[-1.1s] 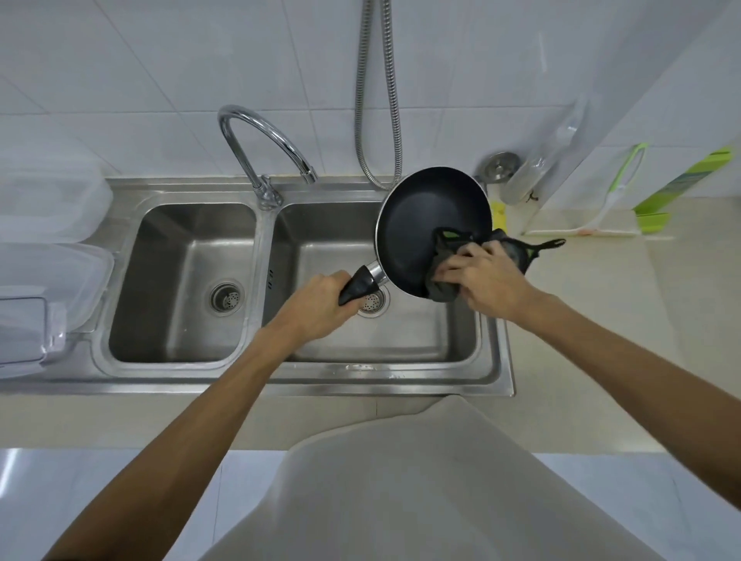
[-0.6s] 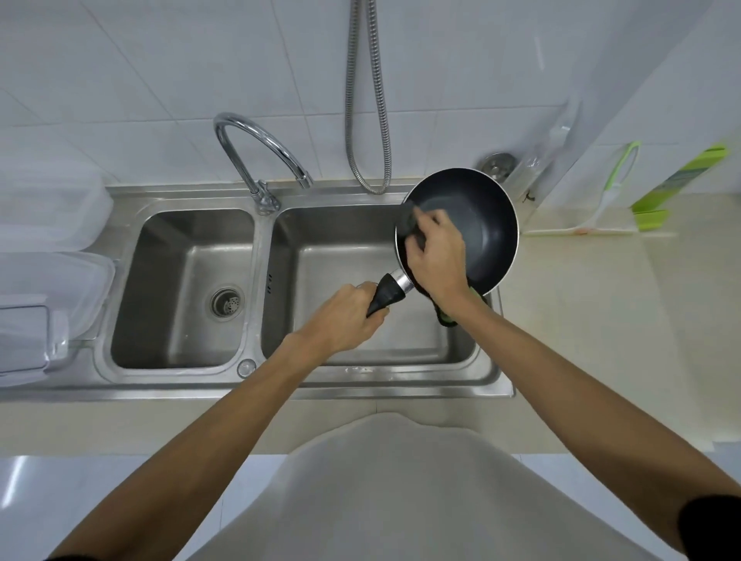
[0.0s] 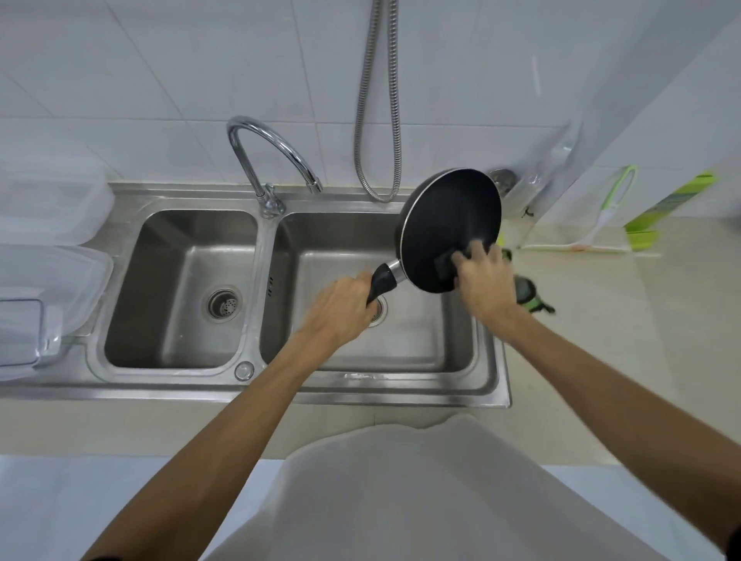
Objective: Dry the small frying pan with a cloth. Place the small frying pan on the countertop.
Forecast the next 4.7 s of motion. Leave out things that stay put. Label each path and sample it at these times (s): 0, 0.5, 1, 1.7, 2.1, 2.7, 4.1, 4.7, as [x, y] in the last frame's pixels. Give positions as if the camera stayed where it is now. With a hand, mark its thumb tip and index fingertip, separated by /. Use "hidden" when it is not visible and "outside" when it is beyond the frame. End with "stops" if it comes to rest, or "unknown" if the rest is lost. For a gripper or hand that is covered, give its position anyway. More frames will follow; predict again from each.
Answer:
small black frying pan: [450, 230] [444, 253] [436, 259] [446, 264] [442, 294] [436, 305] [405, 326] [564, 328]
dark gray and green cloth: [484, 273] [477, 285] [414, 330] [416, 256] [453, 297] [458, 261] [480, 403] [480, 403]
left hand: [371, 295]/[361, 290] [365, 308]/[355, 302] [374, 325]/[368, 321] [380, 333]/[366, 328] [372, 352]/[361, 349] [377, 374]/[363, 381] [370, 405]/[379, 426] [541, 499]/[527, 520]
right hand: [466, 274]/[466, 261] [474, 303]/[460, 276] [402, 294]/[399, 289] [404, 261]/[405, 235] [482, 346]/[435, 322] [475, 296]/[448, 268] [378, 401]/[371, 420] [546, 401]/[535, 414]

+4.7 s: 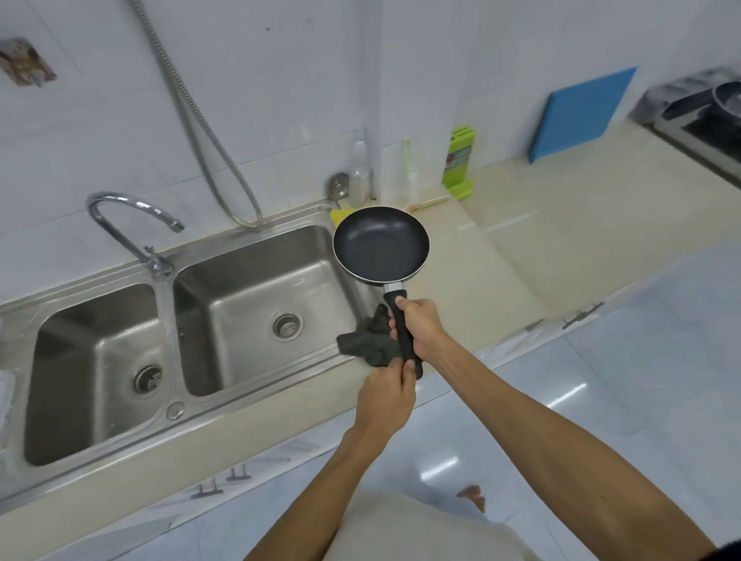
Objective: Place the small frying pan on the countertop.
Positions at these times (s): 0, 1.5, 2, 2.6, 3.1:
small black frying pan: [381, 245] [542, 177] [537, 174] [532, 179] [532, 187]
left hand: [407, 361]/[407, 382] [548, 208]/[517, 198] [561, 208]/[525, 199] [560, 212]/[525, 202] [566, 225]/[528, 220]
right hand: [398, 301]/[393, 313] [570, 206]/[564, 212] [565, 202]/[562, 208] [561, 205]/[556, 215] [565, 222]/[559, 227]

